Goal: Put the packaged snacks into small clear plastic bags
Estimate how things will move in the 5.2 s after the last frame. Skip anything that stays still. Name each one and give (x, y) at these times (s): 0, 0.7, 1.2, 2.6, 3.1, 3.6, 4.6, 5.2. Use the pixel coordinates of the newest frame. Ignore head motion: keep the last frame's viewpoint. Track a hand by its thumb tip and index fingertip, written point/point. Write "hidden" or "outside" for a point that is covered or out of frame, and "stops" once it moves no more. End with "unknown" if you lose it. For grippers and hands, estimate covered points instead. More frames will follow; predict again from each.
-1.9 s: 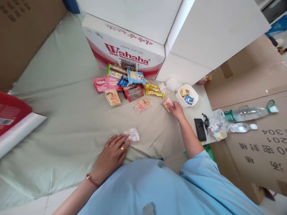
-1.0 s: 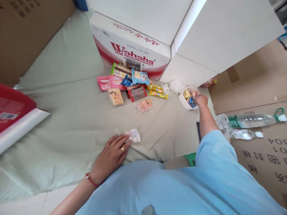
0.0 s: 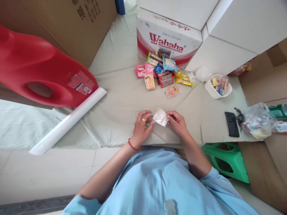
clear plastic bag: (161, 117) (168, 114) (174, 109) (170, 107) (172, 108) (170, 110) (166, 112) (171, 107)
left hand: (153, 121)/(154, 116) (165, 115)/(163, 116) (166, 113)/(164, 112) (162, 103)/(159, 107) (161, 101)/(156, 106) (163, 111)/(158, 111) (161, 102)/(158, 110) (153, 96)/(160, 102)
right hand: (166, 116)/(165, 116) (172, 116)/(172, 113) (182, 116)/(180, 117) (179, 114)/(182, 110) (189, 112)/(189, 115) (182, 113)/(182, 109) (175, 117)/(175, 110) (182, 110)/(183, 114)

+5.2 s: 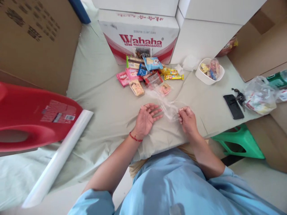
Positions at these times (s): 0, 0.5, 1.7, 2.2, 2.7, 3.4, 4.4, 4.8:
clear plastic bag: (167, 107) (162, 110) (170, 119) (173, 123) (176, 124) (168, 121) (177, 110) (175, 111)
left hand: (143, 104)/(153, 106) (157, 112)/(153, 112) (145, 123)/(141, 124) (164, 107)/(158, 109) (176, 108)/(168, 107) (144, 104)/(143, 108) (158, 114)/(152, 102) (155, 100)/(152, 101)
right hand: (178, 108)/(181, 112) (170, 122)/(170, 125) (178, 97)/(178, 101) (175, 100)/(175, 103) (170, 102)/(167, 102) (173, 98)/(170, 102) (190, 95)/(192, 89) (164, 122)/(157, 113)

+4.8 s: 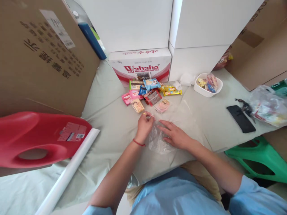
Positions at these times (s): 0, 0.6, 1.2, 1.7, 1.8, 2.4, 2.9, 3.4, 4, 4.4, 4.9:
clear plastic bag: (171, 127) (171, 131) (173, 132) (170, 131) (170, 131) (170, 131) (170, 131) (172, 133) (171, 126) (160, 122) (173, 120)
light blue snack packet: (152, 84) (152, 84) (152, 84) (148, 83) (148, 80) (169, 126) (169, 125) (171, 126) (171, 126) (168, 124) (171, 124)
left hand: (154, 116)/(152, 116) (139, 116)/(137, 114) (159, 129)/(158, 119) (159, 129)/(158, 119) (159, 129)/(159, 119) (159, 129)/(159, 119) (158, 129)/(158, 118) (157, 159)/(161, 145) (148, 126)/(148, 127) (138, 124)/(139, 121) (167, 126)/(170, 121)
right hand: (164, 137)/(156, 128) (164, 140)/(160, 133) (195, 131)/(193, 123) (152, 86)/(149, 78) (152, 80)/(150, 74) (168, 122)/(166, 118) (170, 129)/(167, 120) (194, 151)/(189, 139) (187, 115)/(185, 117) (169, 125)/(165, 123) (171, 105)/(171, 97)

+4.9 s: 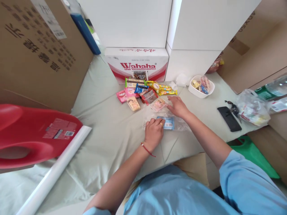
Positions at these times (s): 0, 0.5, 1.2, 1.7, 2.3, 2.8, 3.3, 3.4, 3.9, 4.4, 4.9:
clear plastic bag: (169, 119) (164, 122) (166, 122) (170, 123) (162, 120) (161, 118) (203, 82) (198, 85) stops
light blue snack packet: (166, 123) (163, 122) (163, 122) (165, 122) (161, 120) (161, 118) (203, 82) (198, 85) (194, 86) (198, 85) (198, 85)
clear plastic bag: (173, 85) (173, 85) (173, 85) (173, 85) (173, 85) (173, 85) (173, 85) (173, 85) (173, 85) (176, 86) (157, 116)
left hand: (162, 125)/(165, 121) (161, 127)/(163, 126) (158, 123)/(157, 125) (168, 130)/(170, 121) (167, 133)/(170, 127) (146, 121)/(151, 121) (152, 123)/(156, 124) (152, 124)/(156, 124) (152, 123)/(156, 124) (150, 122)/(155, 122) (161, 124)/(160, 124)
right hand: (166, 105)/(166, 98) (167, 123)/(161, 122) (168, 129)/(160, 129) (183, 122)/(180, 121) (168, 116)/(166, 117) (161, 125)/(159, 118) (207, 78)/(201, 77) (201, 82)/(196, 82) (192, 75)/(192, 75) (182, 88)/(180, 89) (159, 128)/(154, 126)

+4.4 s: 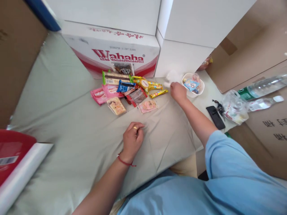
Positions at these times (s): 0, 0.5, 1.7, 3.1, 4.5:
clear plastic bag: (167, 85) (148, 122) (156, 137) (153, 130) (154, 126)
left hand: (139, 129)/(145, 128) (153, 133)/(151, 130) (154, 135)/(152, 136) (151, 132)/(149, 134) (141, 128)/(138, 128)
right hand: (173, 87)/(171, 88) (150, 137)/(145, 135) (161, 122)/(161, 121) (154, 127)/(156, 129) (169, 123)/(169, 125)

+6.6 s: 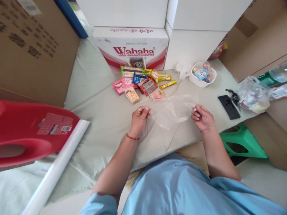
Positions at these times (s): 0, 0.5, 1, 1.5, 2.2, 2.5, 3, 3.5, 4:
clear plastic bag: (173, 111) (169, 109) (173, 120) (158, 127) (162, 124) (157, 124) (162, 120) (160, 124) (166, 124)
left hand: (149, 106)/(149, 110) (135, 103)/(133, 108) (141, 134)/(140, 139) (133, 144)/(124, 142) (146, 113)/(146, 117) (142, 112)/(139, 116) (137, 110)/(134, 110) (130, 109)/(127, 106) (151, 123)/(147, 113)
right hand: (195, 108)/(197, 108) (198, 108)/(197, 108) (200, 91)/(198, 92) (154, 95)/(151, 96) (155, 97)/(149, 92) (165, 118)/(162, 110) (153, 134)/(147, 127) (154, 144)/(146, 138) (163, 151)/(157, 148)

